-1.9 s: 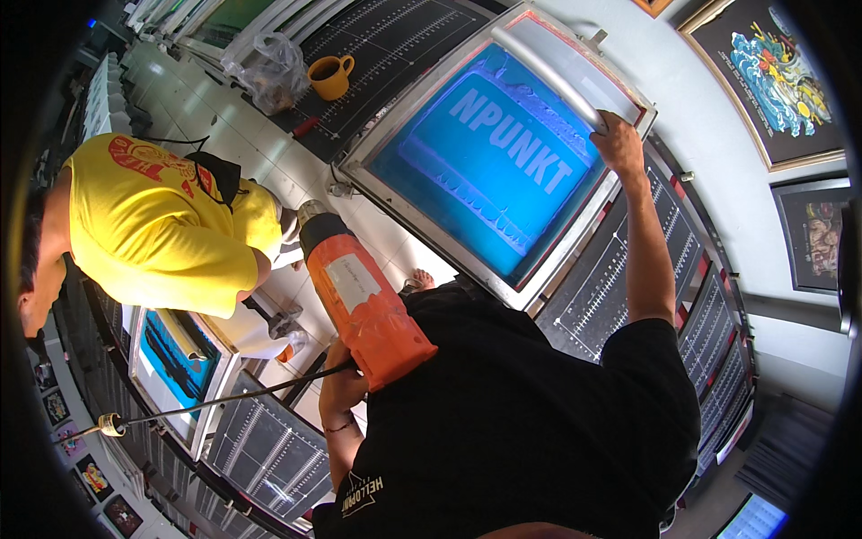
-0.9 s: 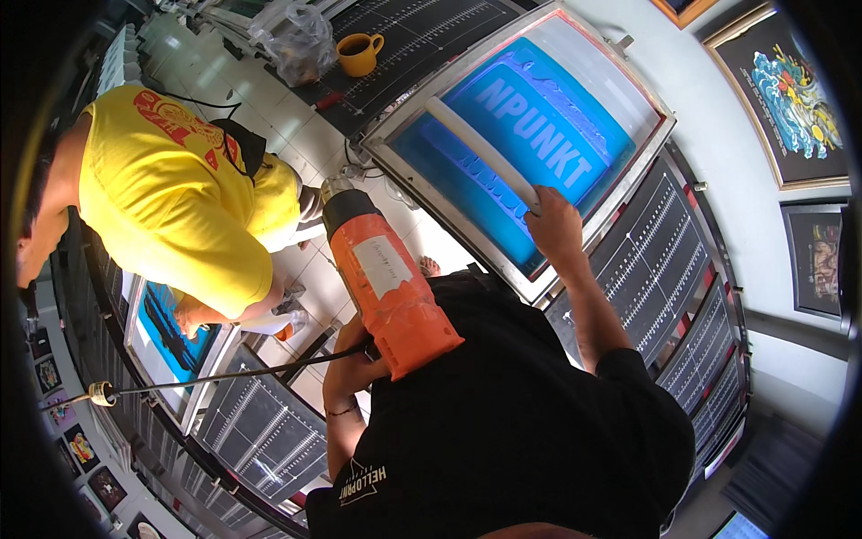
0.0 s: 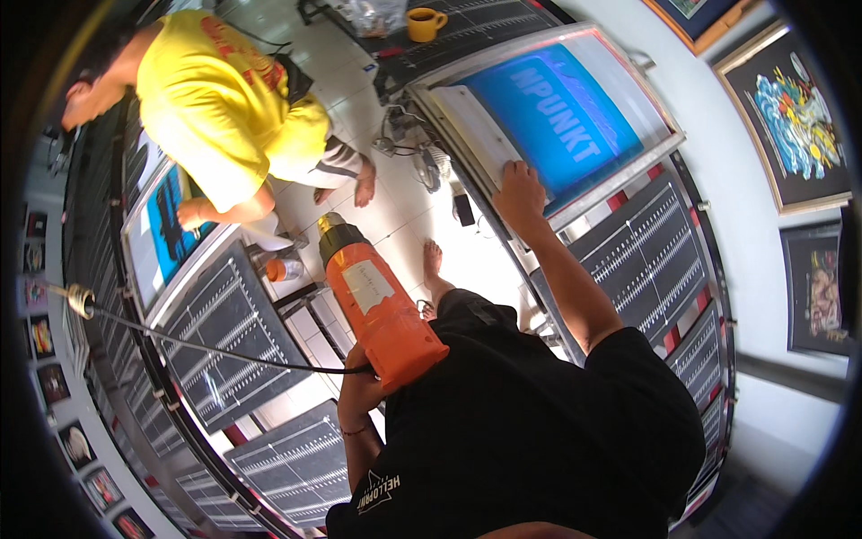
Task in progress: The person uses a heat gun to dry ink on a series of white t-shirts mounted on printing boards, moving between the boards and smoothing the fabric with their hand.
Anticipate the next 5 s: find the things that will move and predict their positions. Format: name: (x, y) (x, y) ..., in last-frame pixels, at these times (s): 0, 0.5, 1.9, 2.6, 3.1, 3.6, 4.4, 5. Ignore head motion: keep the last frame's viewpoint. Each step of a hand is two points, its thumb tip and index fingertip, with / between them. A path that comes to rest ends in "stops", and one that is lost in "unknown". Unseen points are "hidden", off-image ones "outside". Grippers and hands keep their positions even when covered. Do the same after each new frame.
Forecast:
orange heat gun: (377, 305) (380, 328) (496, 310) (456, 346) (372, 350) (318, 282) (161, 173) (149, 206)
black power cord with cream socket: (215, 352) (223, 362) (276, 413) (258, 462) (243, 410) (234, 361) (232, 332) (236, 330)
left hand: (410, 375)/(394, 332) (415, 405)/(398, 371) (267, 415)/(280, 408) (260, 462)/(271, 457) (249, 408)/(255, 409) (242, 360)/(247, 360) (254, 329)/(262, 331) (254, 327)/(259, 331)
right hand: (505, 191)/(512, 169) (473, 236)/(473, 204) (475, 358)/(468, 341) (484, 371)/(458, 345) (404, 373)/(381, 342) (352, 308)/(329, 294) (174, 165)/(178, 171) (153, 188)/(164, 189)

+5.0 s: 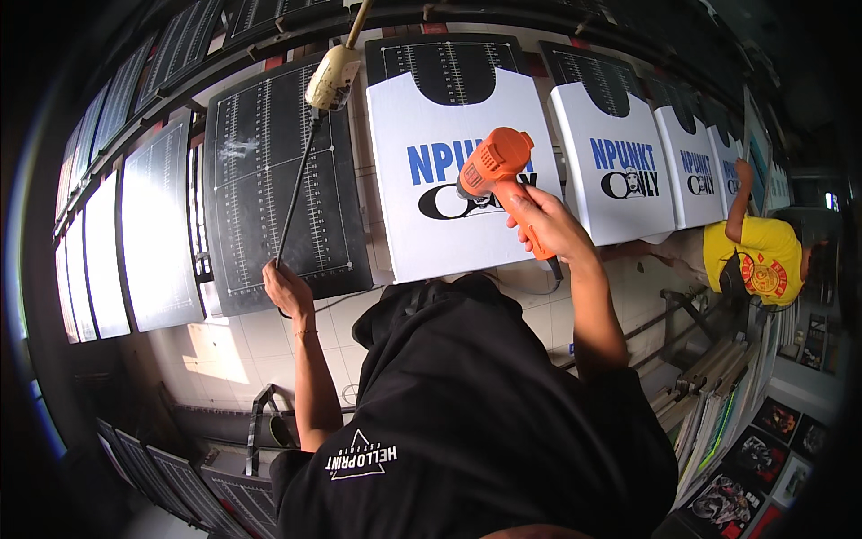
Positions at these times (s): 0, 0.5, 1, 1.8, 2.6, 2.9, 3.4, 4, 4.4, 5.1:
orange heat gun: (497, 164) (507, 155) (500, 155) (485, 153) (468, 155) (458, 157) (447, 161) (437, 170) (438, 175) (465, 184)
black power cord with cream socket: (288, 222) (293, 229) (289, 232) (300, 222) (303, 227) (303, 229) (305, 226) (261, 231) (135, 262) (233, 204)
left hand: (279, 263)/(277, 260) (283, 269)/(279, 264) (286, 264)/(282, 263) (290, 261)/(287, 262) (295, 264)/(290, 259) (294, 262)/(290, 259) (293, 259)/(290, 259) (241, 284)/(235, 278) (166, 298)/(166, 300) (224, 250)/(218, 247)
right hand: (516, 198)/(507, 204) (524, 187)/(517, 195) (517, 185)/(509, 196) (500, 185)/(493, 197) (483, 188)/(479, 198) (476, 189)/(472, 199) (465, 196)/(465, 207) (457, 207)/(459, 215) (459, 211)/(460, 218) (483, 221)/(485, 228)

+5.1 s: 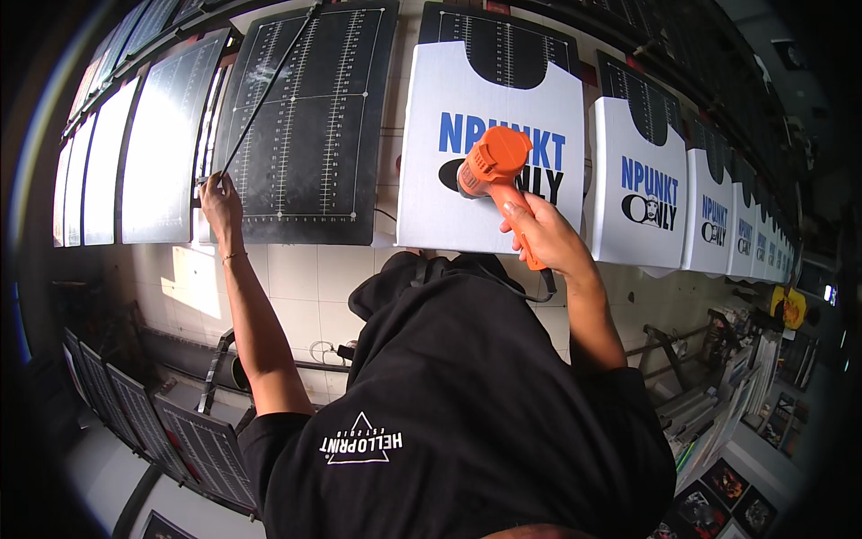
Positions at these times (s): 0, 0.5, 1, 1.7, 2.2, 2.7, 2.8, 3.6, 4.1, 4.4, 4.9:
orange heat gun: (496, 162) (479, 127) (484, 160) (481, 137) (483, 146) (525, 168) (520, 167) (525, 133) (532, 144) (532, 165) (494, 166)
black power cord with cream socket: (246, 128) (265, 99) stops
left hand: (224, 174)/(219, 170) (199, 130)/(221, 129) outside outside (373, 252)/(351, 258) (650, 525)/(685, 516) (658, 522)/(691, 512) (415, 244)/(421, 232) (444, 194)/(439, 161) (445, 200)/(443, 167) (411, 213)/(401, 185)
right hand: (506, 204)/(503, 212) (487, 168)/(483, 177) (497, 202)/(493, 211) (493, 177)/(486, 184) (498, 186)/(491, 195) (536, 208)/(528, 217) (530, 208)/(523, 217) (531, 171)/(521, 178) (538, 182)/(528, 186) (538, 206)/(530, 215) (504, 210)/(498, 218)

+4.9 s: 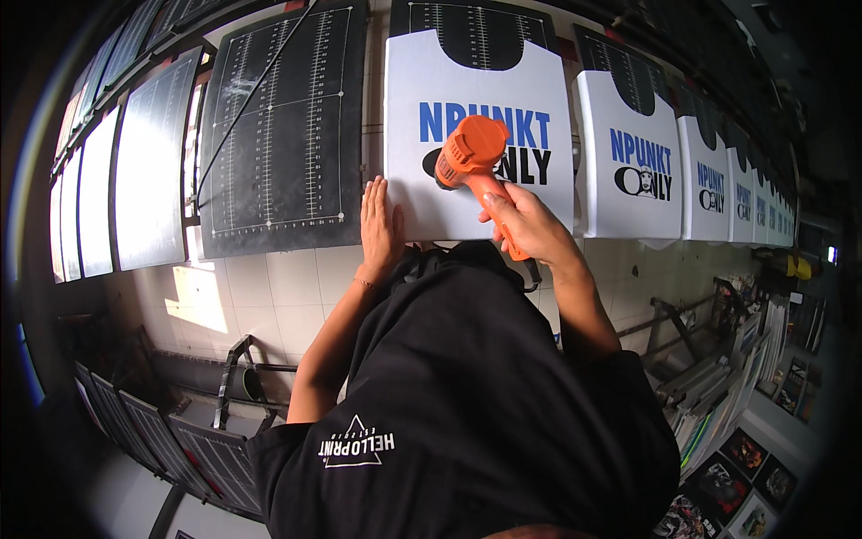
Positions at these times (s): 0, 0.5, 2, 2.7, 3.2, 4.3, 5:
orange heat gun: (474, 151) (517, 125) (537, 138) (520, 109) (544, 121) (525, 152) (525, 147)
left hand: (398, 208)/(385, 181) (399, 190)/(374, 174) (392, 188)/(372, 178) (391, 188)/(372, 179) (393, 188)/(373, 177) (401, 188)/(374, 171) (425, 127)/(401, 104)
right hand: (489, 195)/(484, 204) (529, 160)/(519, 166) (556, 175)/(546, 185) (539, 143)/(529, 153) (555, 159)/(545, 168) (536, 193)/(528, 200) (538, 186)/(527, 195)

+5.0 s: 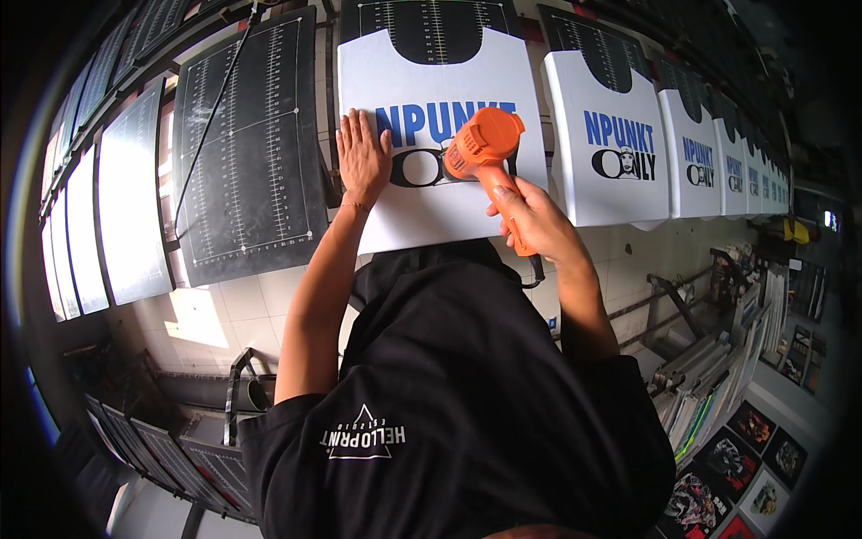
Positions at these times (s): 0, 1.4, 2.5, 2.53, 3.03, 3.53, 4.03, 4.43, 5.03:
orange heat gun: (483, 146) (504, 135) (512, 121) (512, 127) (532, 146) (536, 148) (526, 114) (524, 113) (538, 150)
left hand: (386, 132)/(359, 111) (428, 202)/(403, 176) (393, 135)/(364, 115) (394, 134)/(365, 115) (409, 151)/(383, 128) (397, 151)/(368, 131) (401, 168)/(373, 147) (419, 190)/(394, 165) (392, 141)/(367, 120)
right hand: (499, 188)/(491, 196) (526, 171)/(519, 180) (531, 160)/(521, 167) (531, 166)/(522, 174) (549, 187)/(540, 193) (553, 189)/(541, 194) (541, 153)/(529, 161) (540, 151)/(529, 159) (546, 194)/(544, 211)

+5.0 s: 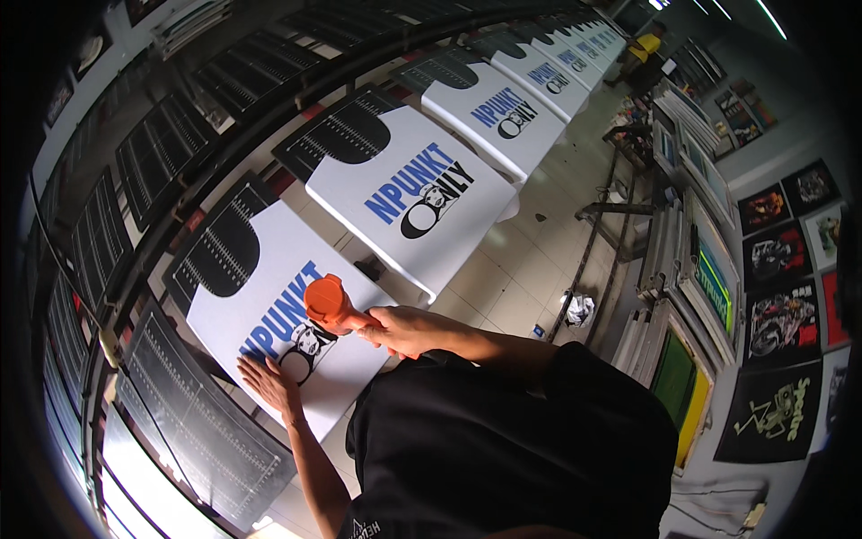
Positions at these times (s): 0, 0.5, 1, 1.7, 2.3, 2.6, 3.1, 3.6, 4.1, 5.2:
orange heat gun: (331, 305) (343, 301) (351, 297) (361, 287) (343, 282) (336, 275) (333, 264) (321, 279) (328, 314) (421, 173)
black power cord with cream socket: (164, 439) (164, 439) (164, 439) (164, 439) (164, 439) (164, 439) (164, 439) (164, 439) (162, 416) (330, 374)
left hand: (269, 358)/(244, 356) (276, 366)/(251, 361) (292, 371)/(266, 363) (302, 381)/(275, 375) (311, 384)/(284, 376) (305, 391)/(280, 385) (310, 392)/(282, 386) (326, 398)/(296, 387) (178, 446)/(175, 441) (363, 391)/(372, 397)
right hand: (361, 332)/(379, 336) (375, 339)/(385, 327) (380, 337)/(392, 325) (386, 323)/(390, 320) (367, 325)/(382, 320) (360, 318)/(372, 309) (360, 300)/(363, 298) (350, 316)/(354, 312) (366, 343)/(368, 339) (452, 193)/(448, 198)

